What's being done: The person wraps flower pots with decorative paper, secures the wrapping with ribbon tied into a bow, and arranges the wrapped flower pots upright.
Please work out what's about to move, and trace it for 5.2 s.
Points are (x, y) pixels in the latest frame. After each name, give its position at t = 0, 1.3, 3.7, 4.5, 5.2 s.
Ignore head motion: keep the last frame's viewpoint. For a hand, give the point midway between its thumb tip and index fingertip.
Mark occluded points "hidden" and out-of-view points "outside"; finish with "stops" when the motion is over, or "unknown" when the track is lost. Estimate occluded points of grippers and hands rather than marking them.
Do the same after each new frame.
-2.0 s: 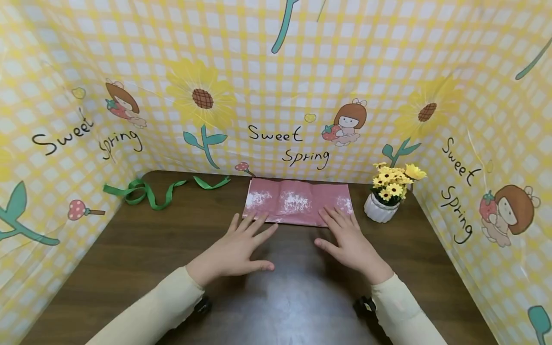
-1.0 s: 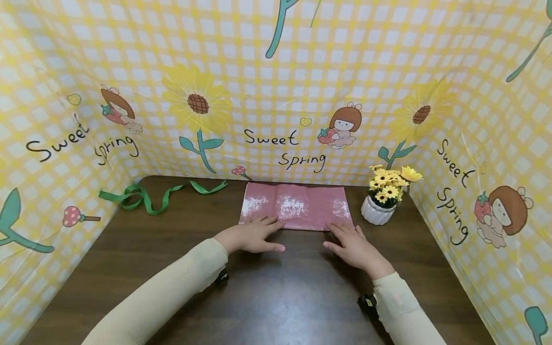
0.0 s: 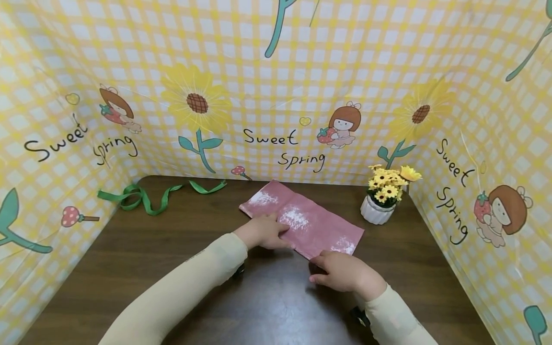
pink wrapping paper: (300, 220) (313, 238) (310, 241) (279, 238) (277, 238)
left hand: (283, 235) (287, 235) (313, 212) (226, 215) (218, 233)
right hand: (301, 271) (337, 246) (316, 252) stops

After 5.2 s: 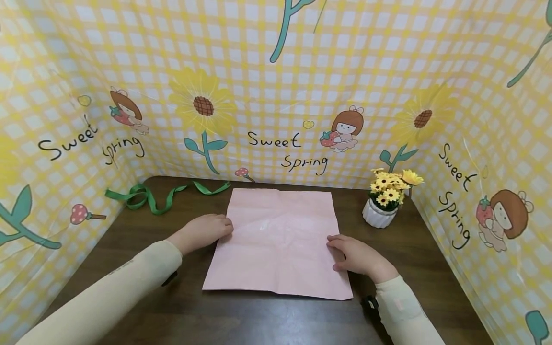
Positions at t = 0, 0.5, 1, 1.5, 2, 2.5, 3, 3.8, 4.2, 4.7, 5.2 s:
white pot of yellow flowers: (386, 199) (386, 199) (386, 199) (386, 199) (386, 199) (385, 198) (385, 198) (322, 190) (284, 203) (281, 209) (283, 208)

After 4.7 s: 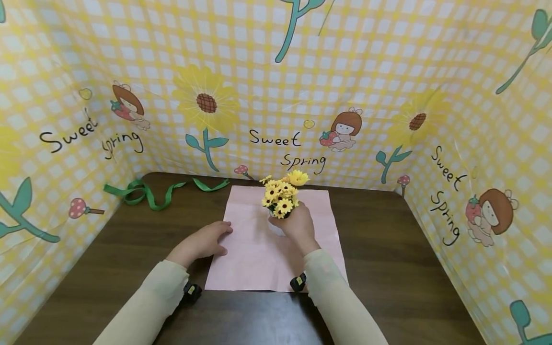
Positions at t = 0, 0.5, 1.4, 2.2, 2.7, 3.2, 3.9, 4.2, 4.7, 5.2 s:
white pot of yellow flowers: (281, 206) (283, 206) (312, 203) (322, 209) (326, 226) (324, 223) (323, 222) (322, 222) (322, 222) (317, 225)
left hand: (223, 240) (245, 219) (285, 213) (294, 217) (300, 220) (300, 211) (236, 217) (217, 226) (218, 236) (212, 233)
right hand: (269, 210) (270, 208) (291, 203) (291, 230) (301, 214) (299, 215) (299, 217) (299, 217) (300, 218) (295, 222)

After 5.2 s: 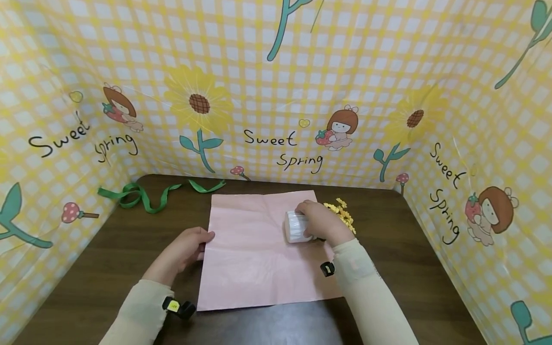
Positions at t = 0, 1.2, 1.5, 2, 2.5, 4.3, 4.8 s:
pink wrapping paper: (267, 246) (263, 251) (264, 258) (271, 253) (273, 251) (283, 249) (284, 249)
white pot of yellow flowers: (314, 225) (299, 233) (296, 234) (297, 235) (315, 224) (319, 222) (324, 243)
left hand: (207, 236) (228, 209) (247, 207) (268, 208) (277, 214) (268, 230) (268, 231)
right hand: (291, 223) (275, 230) (269, 232) (267, 230) (266, 230) (273, 223) (298, 217)

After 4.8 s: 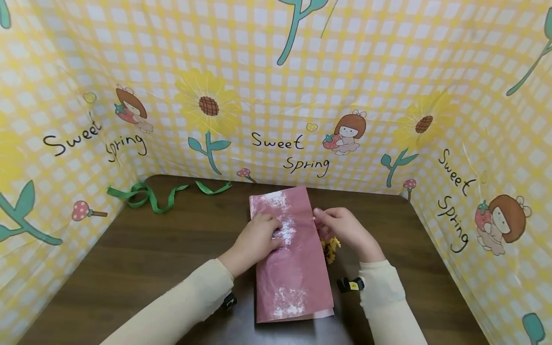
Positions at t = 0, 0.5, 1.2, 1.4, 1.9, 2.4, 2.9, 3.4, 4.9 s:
pink wrapping paper: (290, 252) (290, 251) (294, 251) (292, 246) (288, 236) (289, 234) (287, 232) (285, 233) (282, 230)
white pot of yellow flowers: (330, 247) (327, 238) (317, 217) (309, 209) (294, 202) (290, 200) stops
left hand: (274, 233) (273, 235) (271, 238) (271, 237) (269, 236) (267, 235) (226, 214) (219, 218) (210, 232)
right hand: (304, 221) (307, 232) (322, 223) (313, 227) (280, 241) (272, 236) (272, 235) (272, 236) (268, 242)

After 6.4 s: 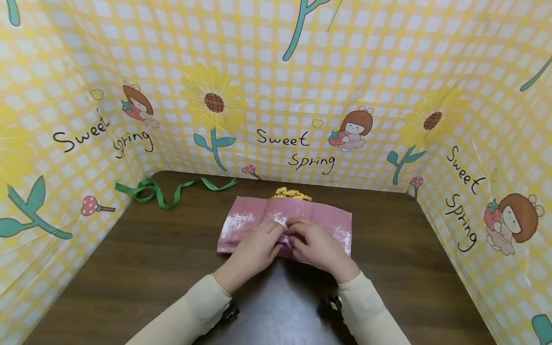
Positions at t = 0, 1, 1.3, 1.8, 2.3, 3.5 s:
right hand: (279, 233) (333, 242) (334, 256) (342, 256) (345, 266) (279, 232)

